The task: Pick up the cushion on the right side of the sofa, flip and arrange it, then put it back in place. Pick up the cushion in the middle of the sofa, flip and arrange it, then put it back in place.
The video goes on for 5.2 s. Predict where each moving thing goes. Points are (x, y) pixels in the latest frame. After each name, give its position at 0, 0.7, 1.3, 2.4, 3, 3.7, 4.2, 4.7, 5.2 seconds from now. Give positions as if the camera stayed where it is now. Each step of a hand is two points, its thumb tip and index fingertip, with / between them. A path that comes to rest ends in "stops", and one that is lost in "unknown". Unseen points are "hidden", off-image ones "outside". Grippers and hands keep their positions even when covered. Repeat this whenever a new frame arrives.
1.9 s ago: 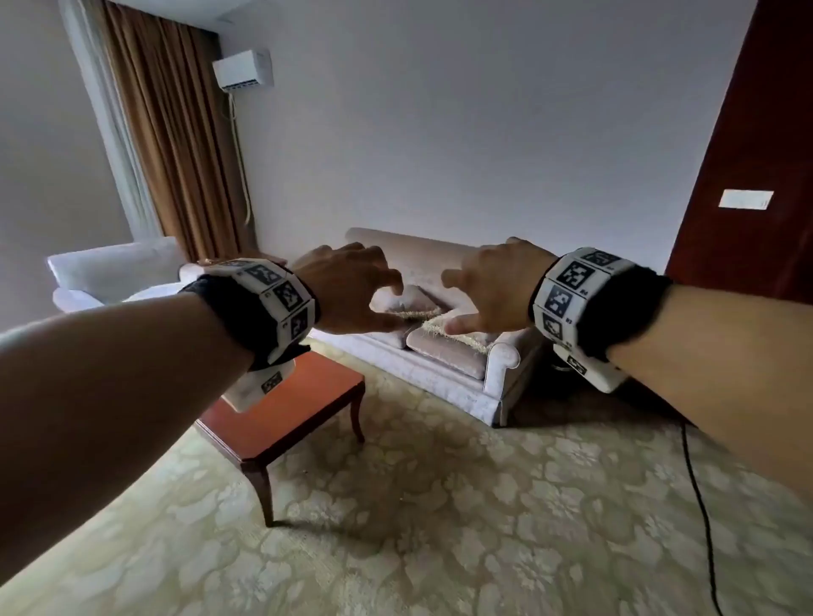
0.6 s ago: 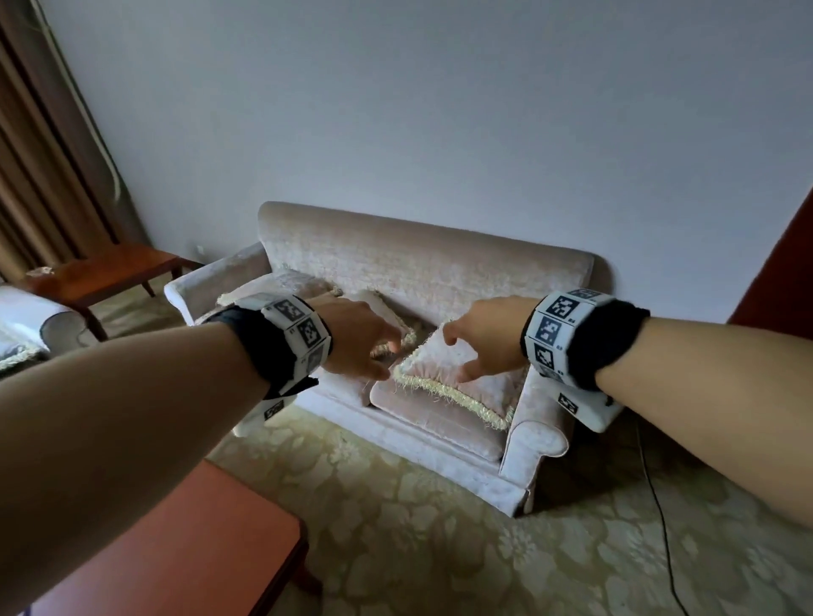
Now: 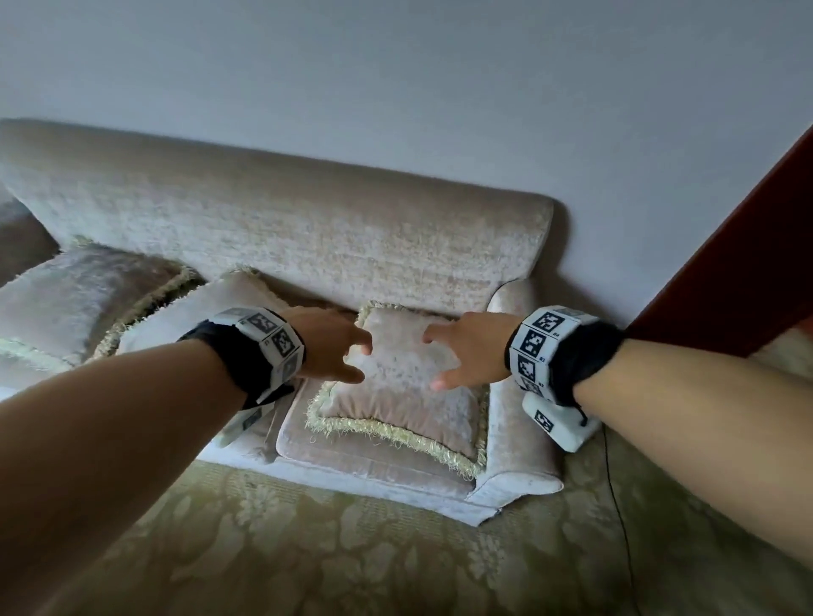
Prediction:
fringed beige velvet cushion: (404, 384) (404, 384) (412, 381) (417, 271) (398, 303) stops
fringed beige velvet cushion: (197, 318) (197, 318) (197, 318) (197, 318) (197, 318) (197, 318) (197, 318) (206, 337) (191, 290)
left hand: (367, 377)/(373, 352) (395, 313)/(389, 314) (391, 341)/(378, 320) (385, 294)/(361, 261) (337, 291)/(337, 283) (149, 302)/(162, 289) (141, 301)/(137, 292) (164, 333)/(136, 338) (148, 291)/(117, 283)
right hand: (430, 378)/(424, 334) (436, 329)/(454, 325) (444, 350)/(472, 340) (442, 283)/(471, 266) (381, 286)/(386, 280) (206, 275)/(215, 270) (191, 277)/(199, 268) (230, 302)/(238, 282) (216, 262)/(240, 247)

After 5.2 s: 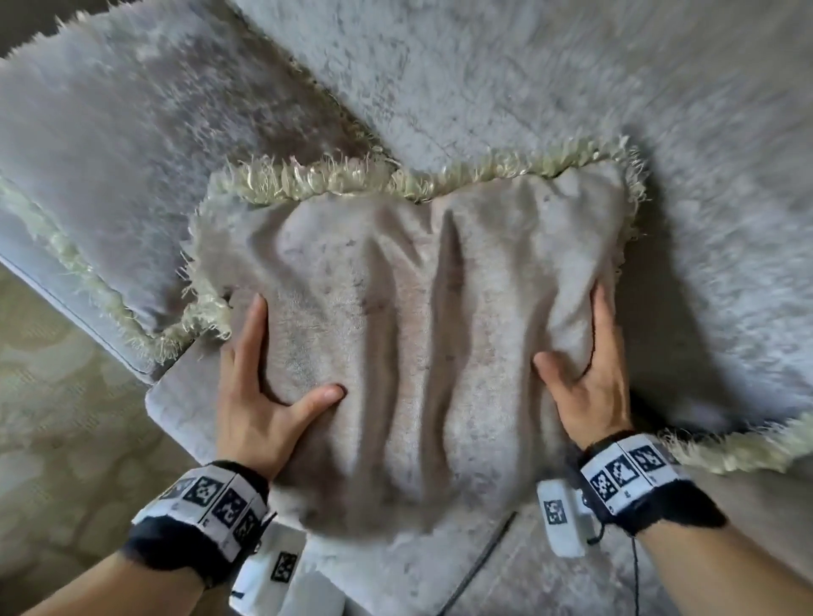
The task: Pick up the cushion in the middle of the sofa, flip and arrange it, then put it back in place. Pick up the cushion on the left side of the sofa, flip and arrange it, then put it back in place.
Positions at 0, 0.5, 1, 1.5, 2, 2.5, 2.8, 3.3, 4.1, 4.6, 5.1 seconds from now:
fringed beige velvet cushion: (419, 343) (577, 209) (562, 233) (563, 254) stops
fringed beige velvet cushion: (146, 159) (146, 159) (146, 159) (146, 159) (146, 159) (146, 159) (146, 159) (146, 159) (217, 77) (311, 36) (324, 99)
left hand: (336, 392)/(256, 298) (493, 172)/(443, 55) (480, 167)/(458, 89) (83, 67)/(141, 14) unknown
right hand: (545, 352)/(600, 282) (671, 317)/(772, 308) (635, 324)/(746, 311) outside unknown

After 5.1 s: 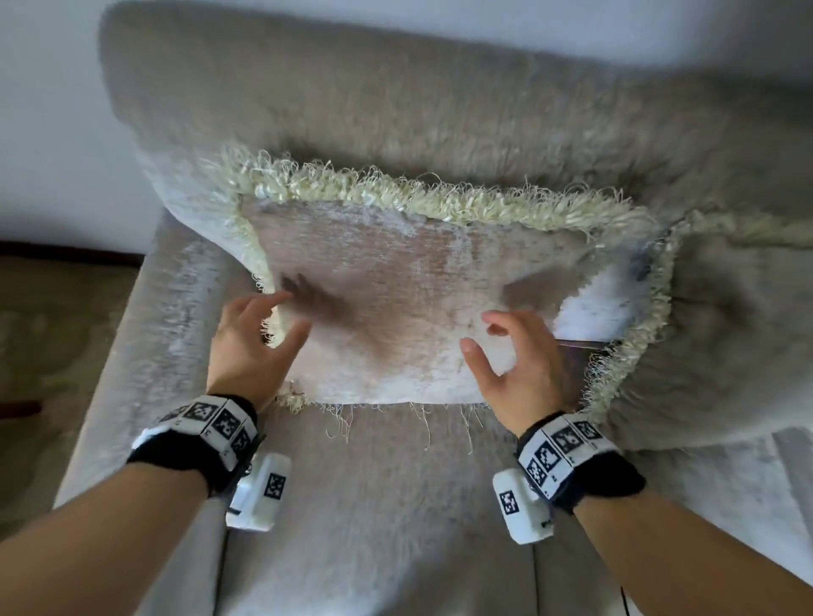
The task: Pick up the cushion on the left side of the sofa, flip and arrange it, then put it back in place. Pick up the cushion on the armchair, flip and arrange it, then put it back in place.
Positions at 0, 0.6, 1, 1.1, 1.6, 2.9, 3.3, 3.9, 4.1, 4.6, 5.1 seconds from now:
right hand: (466, 337)/(482, 318) outside unknown

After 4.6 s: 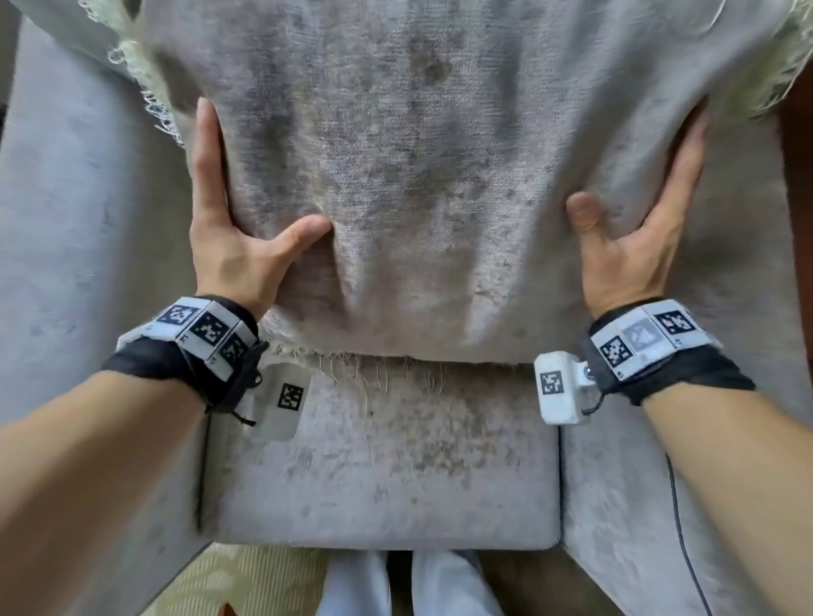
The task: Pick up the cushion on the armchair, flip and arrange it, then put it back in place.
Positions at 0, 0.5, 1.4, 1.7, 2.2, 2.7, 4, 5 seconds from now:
fringed beige velvet cushion: (438, 159) (440, 131) (426, 179) (426, 179) (426, 179) (426, 179) (413, 46) outside
left hand: (327, 214)/(209, 120) (344, 186)/(230, 96) (457, 331)/(450, 199) unknown
right hand: (590, 192)/(691, 130) (558, 172)/(653, 120) (687, 396)/(664, 259) unknown

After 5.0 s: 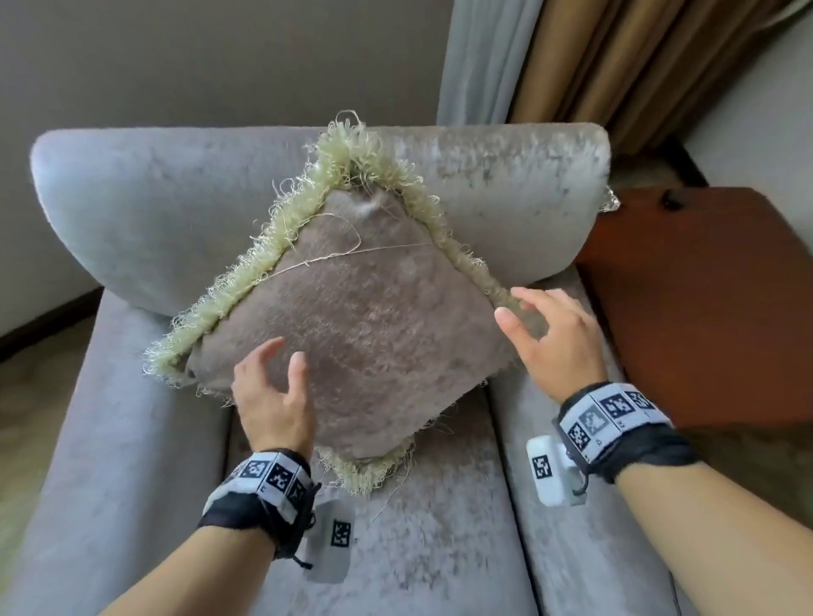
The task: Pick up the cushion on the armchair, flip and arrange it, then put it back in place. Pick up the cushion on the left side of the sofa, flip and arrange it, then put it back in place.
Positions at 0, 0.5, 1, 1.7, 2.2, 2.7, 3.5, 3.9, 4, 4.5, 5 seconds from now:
left hand: (294, 353)/(282, 340) outside unknown
right hand: (500, 310)/(506, 294) outside unknown

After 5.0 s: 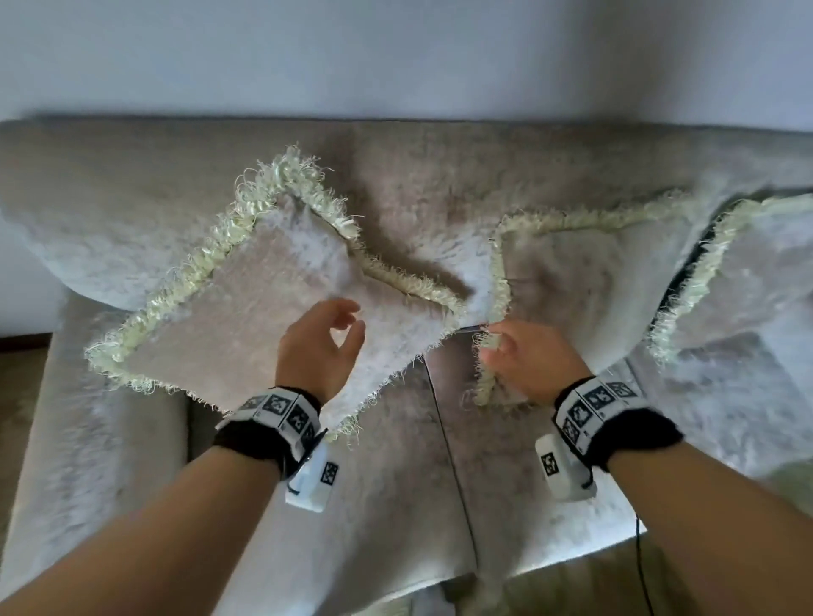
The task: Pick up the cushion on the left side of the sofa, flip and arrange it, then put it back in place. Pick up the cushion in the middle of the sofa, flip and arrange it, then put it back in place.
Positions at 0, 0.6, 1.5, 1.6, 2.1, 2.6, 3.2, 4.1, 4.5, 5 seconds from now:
fringed beige velvet cushion: (584, 292) (584, 292) (584, 292) (584, 292) (584, 292) (576, 278) (591, 279) (607, 272) (655, 264) (778, 271)
left hand: (356, 321)/(355, 309) (685, 460)/(662, 414) (738, 366)/(717, 338) (728, 350)/(704, 324) (660, 319)/(632, 293) (561, 310)/(524, 292) (570, 312)/(515, 297) (556, 328)/(515, 338) (583, 281)/(558, 286) outside
right hand: (480, 348)/(487, 330) (802, 480)/(771, 425) (773, 353)/(744, 323) (758, 344)/(728, 318) (681, 315)/(659, 295) (650, 292)/(664, 260) (656, 284)/(663, 256) (647, 258)/(645, 215) (700, 251)/(687, 235) outside

